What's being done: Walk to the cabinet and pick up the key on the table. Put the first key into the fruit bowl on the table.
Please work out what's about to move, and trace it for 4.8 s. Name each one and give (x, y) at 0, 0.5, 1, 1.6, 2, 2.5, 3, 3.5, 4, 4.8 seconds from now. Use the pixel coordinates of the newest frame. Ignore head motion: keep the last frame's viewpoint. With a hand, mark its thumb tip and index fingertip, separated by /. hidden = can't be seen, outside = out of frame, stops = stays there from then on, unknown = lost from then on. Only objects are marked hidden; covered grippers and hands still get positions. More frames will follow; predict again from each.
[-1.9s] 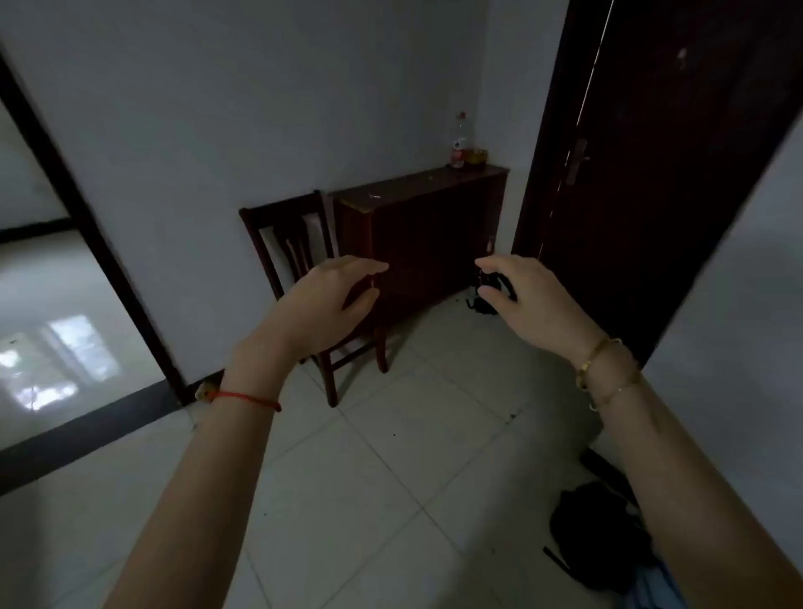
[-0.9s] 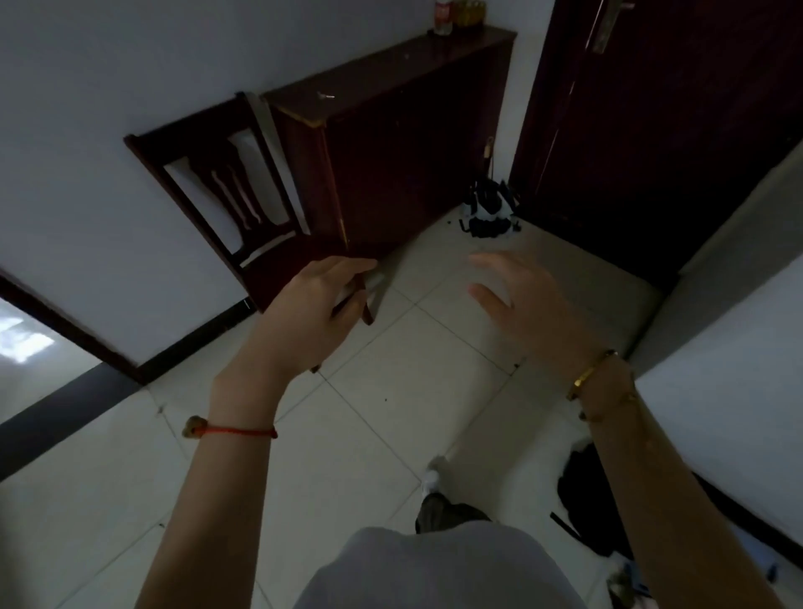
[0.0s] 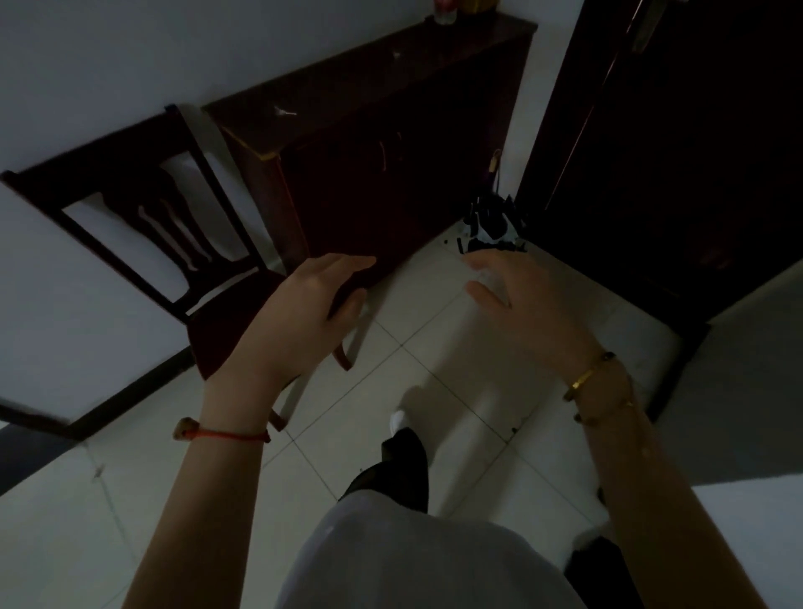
silver key with small ring: (284, 112) (284, 112) (284, 112) (284, 112) (284, 112) (282, 111) (284, 117) (288, 89) (303, 83) (356, 62)
left hand: (362, 292)/(373, 257) (364, 129)/(371, 107) (353, 97)/(355, 83) (329, 57)/(323, 49) (301, 86)/(294, 80) (288, 107)/(278, 97) (284, 108)/(273, 105) (285, 88)/(295, 90) (301, 74)/(303, 78) (352, 56)/(355, 58)
right hand: (471, 284)/(470, 261) (433, 122)/(431, 110) (403, 91)/(400, 82) (361, 41)/(351, 36) (322, 67)/(312, 64) (280, 93)/(272, 92) (277, 100)/(274, 100) (282, 72)/(281, 70) (300, 64)/(301, 61) (358, 44)/(360, 45)

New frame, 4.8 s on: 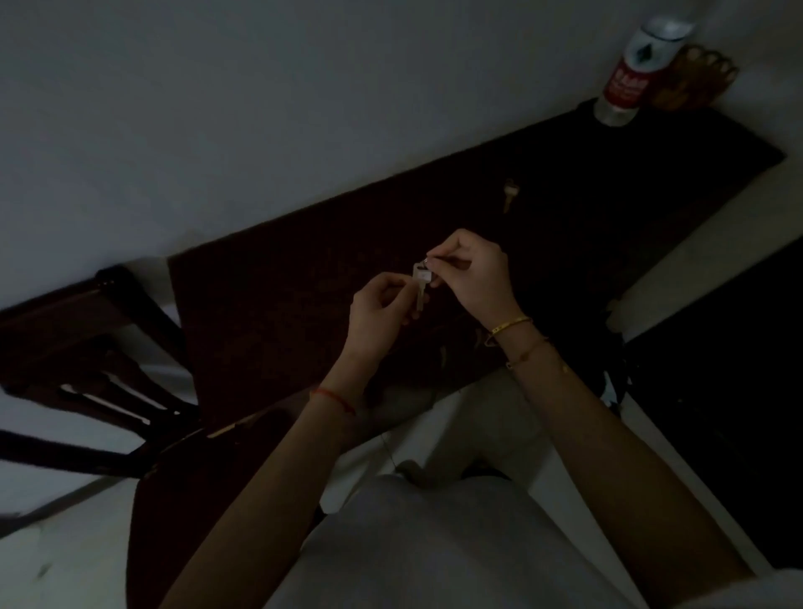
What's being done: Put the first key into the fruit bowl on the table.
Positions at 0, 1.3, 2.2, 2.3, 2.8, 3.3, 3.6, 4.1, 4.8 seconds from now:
silver key with small ring: (422, 278) (757, 258) (712, 117) (710, 113) (704, 79) (684, 75) (676, 83) (665, 95) (665, 95)
left hand: (414, 284)/(419, 285) (769, 254)/(761, 257) (721, 108)/(716, 114) (720, 102)/(713, 109) (722, 72)/(709, 73) (696, 57)/(695, 60) (682, 64)/(680, 74) (687, 58)/(682, 53) (700, 76)/(701, 67)
right hand: (432, 259)/(436, 258) (799, 235)/outside (746, 98)/(743, 98) (742, 94)/(739, 94) (729, 61)/(728, 63) (703, 49)/(703, 60) (694, 54)/(693, 65) (699, 56)/(693, 64) (744, 64)/(737, 59)

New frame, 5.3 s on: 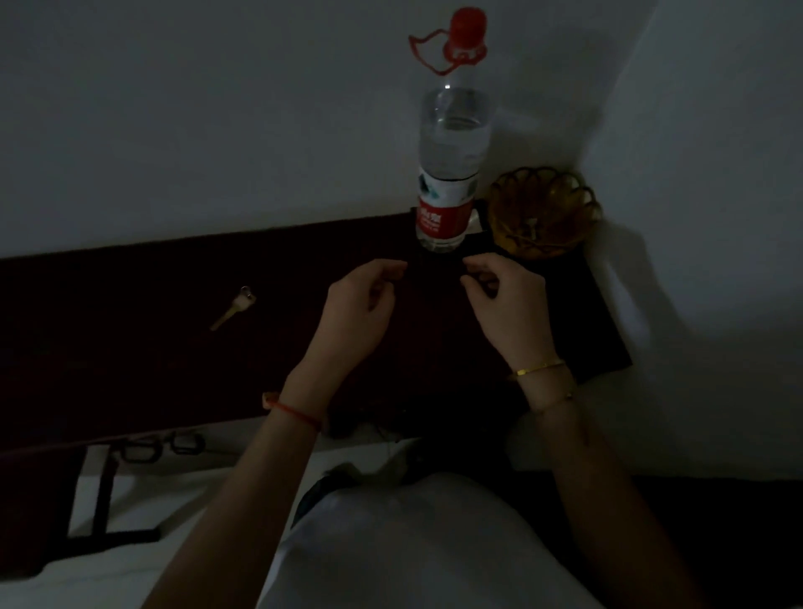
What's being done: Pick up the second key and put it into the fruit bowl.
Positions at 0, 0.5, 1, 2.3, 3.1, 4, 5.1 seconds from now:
brass key with small ring: (237, 306) (237, 306) (237, 306) (238, 301) (248, 311) (379, 314) (561, 199)
left hand: (386, 285)/(403, 264) (213, 340)/(233, 313) (121, 360)/(131, 330) (218, 318)/(216, 309) (232, 333)/(238, 325) (359, 334)/(364, 326) (555, 219)/(547, 217)
right hand: (467, 276)/(466, 259) (302, 309)/(302, 291) (214, 337)/(220, 318) (241, 289)/(243, 290) (251, 297)/(252, 295) (395, 309)/(389, 303) (585, 199)/(578, 188)

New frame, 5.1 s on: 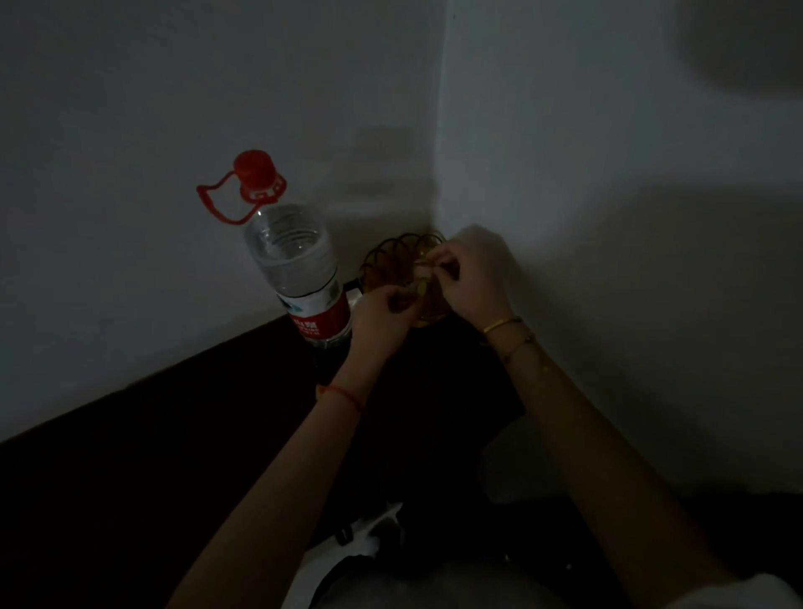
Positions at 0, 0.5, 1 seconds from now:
left hand: (422, 300)/(415, 296) (404, 294)/(404, 298) (384, 294)/(387, 286)
right hand: (442, 271)/(433, 261) (418, 266)/(418, 264) (401, 278)/(403, 274)

